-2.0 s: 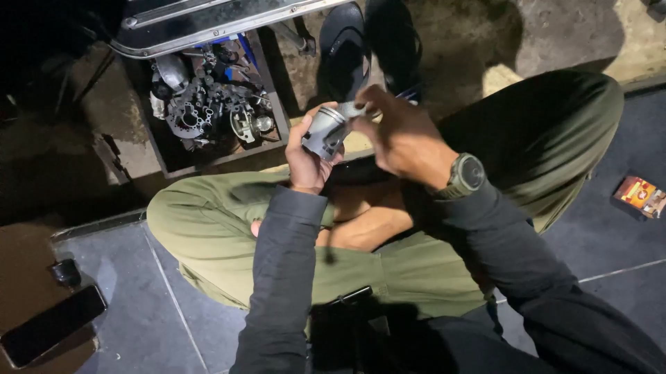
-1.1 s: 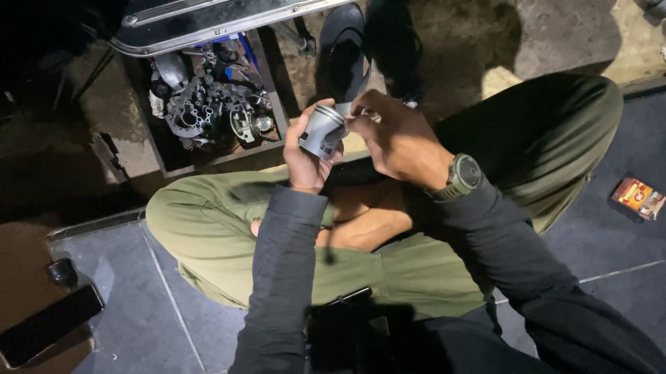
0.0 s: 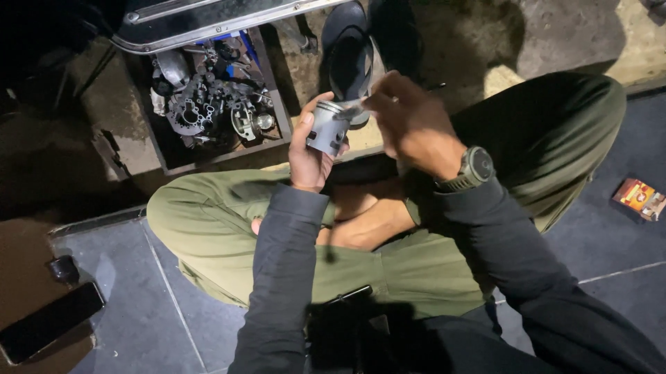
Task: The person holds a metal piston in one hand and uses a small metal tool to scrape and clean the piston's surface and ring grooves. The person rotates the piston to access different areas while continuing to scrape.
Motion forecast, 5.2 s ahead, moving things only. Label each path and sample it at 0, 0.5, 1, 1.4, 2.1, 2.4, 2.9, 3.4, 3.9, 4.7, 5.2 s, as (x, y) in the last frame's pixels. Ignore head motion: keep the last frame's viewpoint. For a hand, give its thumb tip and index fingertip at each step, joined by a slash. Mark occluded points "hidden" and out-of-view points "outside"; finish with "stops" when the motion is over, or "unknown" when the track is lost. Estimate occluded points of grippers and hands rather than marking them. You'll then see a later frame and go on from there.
silver metal piston: (329, 128) (324, 126) (329, 123) (331, 120) (331, 124) (337, 120) (336, 124) (338, 125) (342, 122) stops
thin metal scraping tool: (357, 103) (356, 103) (358, 106) (361, 104) (373, 106) (369, 103) (365, 104) (363, 107) (372, 104) (371, 105) (364, 110)
left hand: (310, 117)/(328, 93) (301, 115)/(322, 91) (308, 115)/(321, 89) (309, 114)/(322, 86) (308, 117)/(325, 89) (315, 115)/(328, 88) (309, 110)/(324, 92) (304, 111)/(323, 95) (334, 126)/(324, 85) (353, 125)/(321, 82) (348, 124)/(322, 86)
right hand: (371, 113)/(367, 114) (371, 116)/(369, 118) (366, 122)/(363, 119) (369, 116)/(365, 117) (389, 114)/(384, 113) (373, 122)/(374, 122) (369, 126)/(377, 129) (366, 130)/(366, 128) (383, 105)/(375, 104) (381, 106)/(373, 105) (364, 121)/(359, 99)

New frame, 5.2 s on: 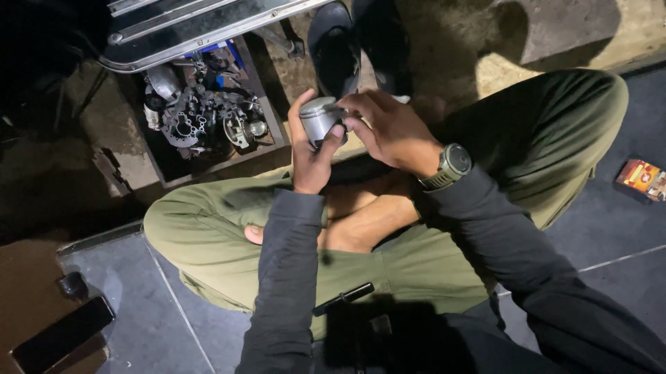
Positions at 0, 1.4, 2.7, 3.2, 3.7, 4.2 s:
right hand: (345, 123)/(339, 101) (359, 109)/(345, 109) (358, 114)/(345, 115) (361, 114)/(342, 115) (365, 106)/(350, 108) (356, 110)/(350, 104)

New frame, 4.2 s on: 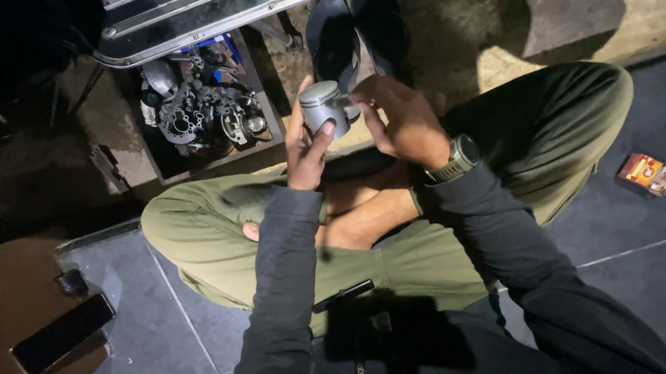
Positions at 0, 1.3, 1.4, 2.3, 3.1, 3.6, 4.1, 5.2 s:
silver metal piston: (324, 109) (327, 110) (329, 111) (257, 107) (286, 103) (278, 103) (220, 98) (279, 136)
thin metal scraping tool: (348, 101) (351, 102) (353, 99) (364, 91) (382, 72) (357, 74) (342, 103) (365, 25)
left hand: (327, 123)/(301, 78) (329, 123)/(318, 85) (330, 123)/(320, 84) (257, 120)/(256, 90) (287, 109)/(284, 89) (278, 107)/(278, 88) (208, 100)/(225, 95) (254, 140)/(290, 116)
right hand: (355, 104)/(349, 98) (357, 107)/(354, 97) (359, 104)/(359, 96) (366, 94)/(365, 91) (392, 76)/(388, 68) (360, 80)/(351, 68) (329, 93)/(328, 110) (384, 50)/(370, 48)

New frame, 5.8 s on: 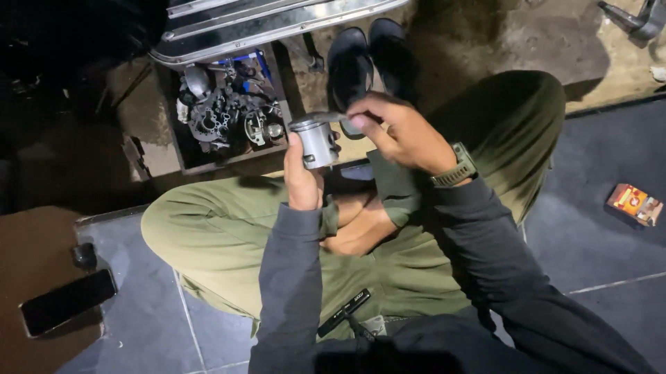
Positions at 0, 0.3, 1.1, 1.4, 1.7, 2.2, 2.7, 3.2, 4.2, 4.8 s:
silver metal piston: (314, 141) (316, 144) (315, 148) (319, 148) (316, 147) (318, 145) (325, 147) (224, 151) (266, 137) (280, 136)
thin metal scraping tool: (336, 116) (336, 135) (342, 125) (337, 130) (331, 131) (344, 122) (351, 130) (489, 44) (473, 50) (485, 49)
left hand: (292, 136)/(320, 125) (292, 140)/(314, 125) (291, 140)/(316, 117) (293, 141)/(320, 117) (290, 140)/(319, 117) (289, 135)/(325, 115) (298, 138)/(334, 128) (207, 156)/(218, 125) (254, 136)/(273, 123) (277, 133)/(281, 122)
right hand: (356, 118)/(346, 114) (350, 128)/(351, 131) (353, 111)/(361, 125) (349, 121)/(350, 126) (340, 123)/(340, 123) (355, 121)/(355, 119) (361, 131)/(360, 131) (464, 53)/(445, 67) (450, 53)/(433, 55) (463, 48)/(437, 51)

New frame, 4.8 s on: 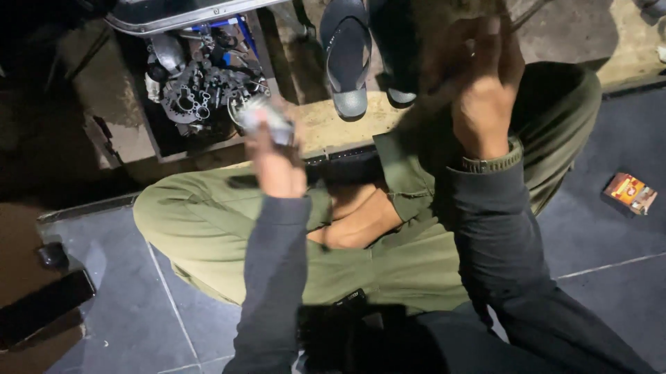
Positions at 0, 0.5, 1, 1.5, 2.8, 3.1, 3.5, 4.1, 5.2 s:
silver metal piston: (266, 122) (228, 126) (276, 122) (301, 130) (300, 133) (299, 133) (298, 134) (295, 135) (292, 136)
thin metal scraping tool: (513, 25) (413, 89) (378, 64) (338, 102) (329, 121) (326, 139) (328, 123) (319, 155) (313, 155)
left hand: (263, 119)/(267, 105) (203, 123)/(236, 105) (244, 117)/(287, 108) (264, 117)/(313, 107) (279, 127)/(302, 98) (278, 127)/(300, 97) (272, 127)/(303, 97) (268, 127)/(302, 97) (262, 127)/(300, 99)
right hand: (488, 24)/(453, 25) (406, 77)/(380, 83) (376, 91)/(369, 85) (354, 109)/(352, 107) (350, 134)/(357, 134) (345, 139)/(350, 139) (346, 130)/(354, 132) (339, 148)/(354, 153) (336, 151)/(345, 151)

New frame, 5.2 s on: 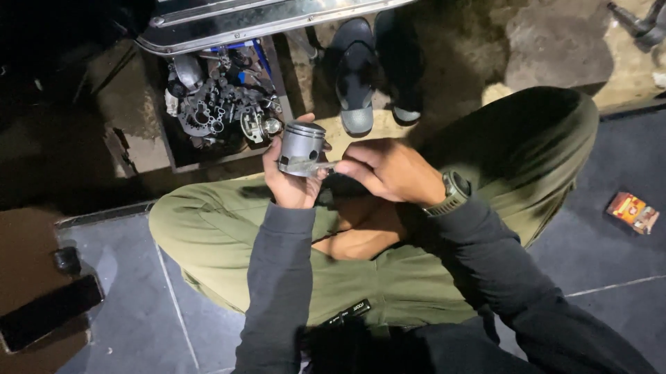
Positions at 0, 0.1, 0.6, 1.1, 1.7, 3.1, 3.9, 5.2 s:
thin metal scraping tool: (323, 166) (336, 154) (339, 144) (331, 157) (349, 137) (344, 148) (351, 139) (350, 143)
left hand: (274, 140)/(311, 115) (277, 139)/(311, 116) (278, 139)/(315, 120) (288, 140)/(324, 126) (282, 140)/(324, 127) (287, 138)/(327, 128) stops
right hand: (345, 163)/(353, 164) (352, 152)/(358, 151) (359, 145)/(367, 149) (349, 151)/(352, 147) (367, 138)/(370, 136) (359, 146)/(360, 143) (367, 137)/(367, 135) (363, 142)/(368, 141)

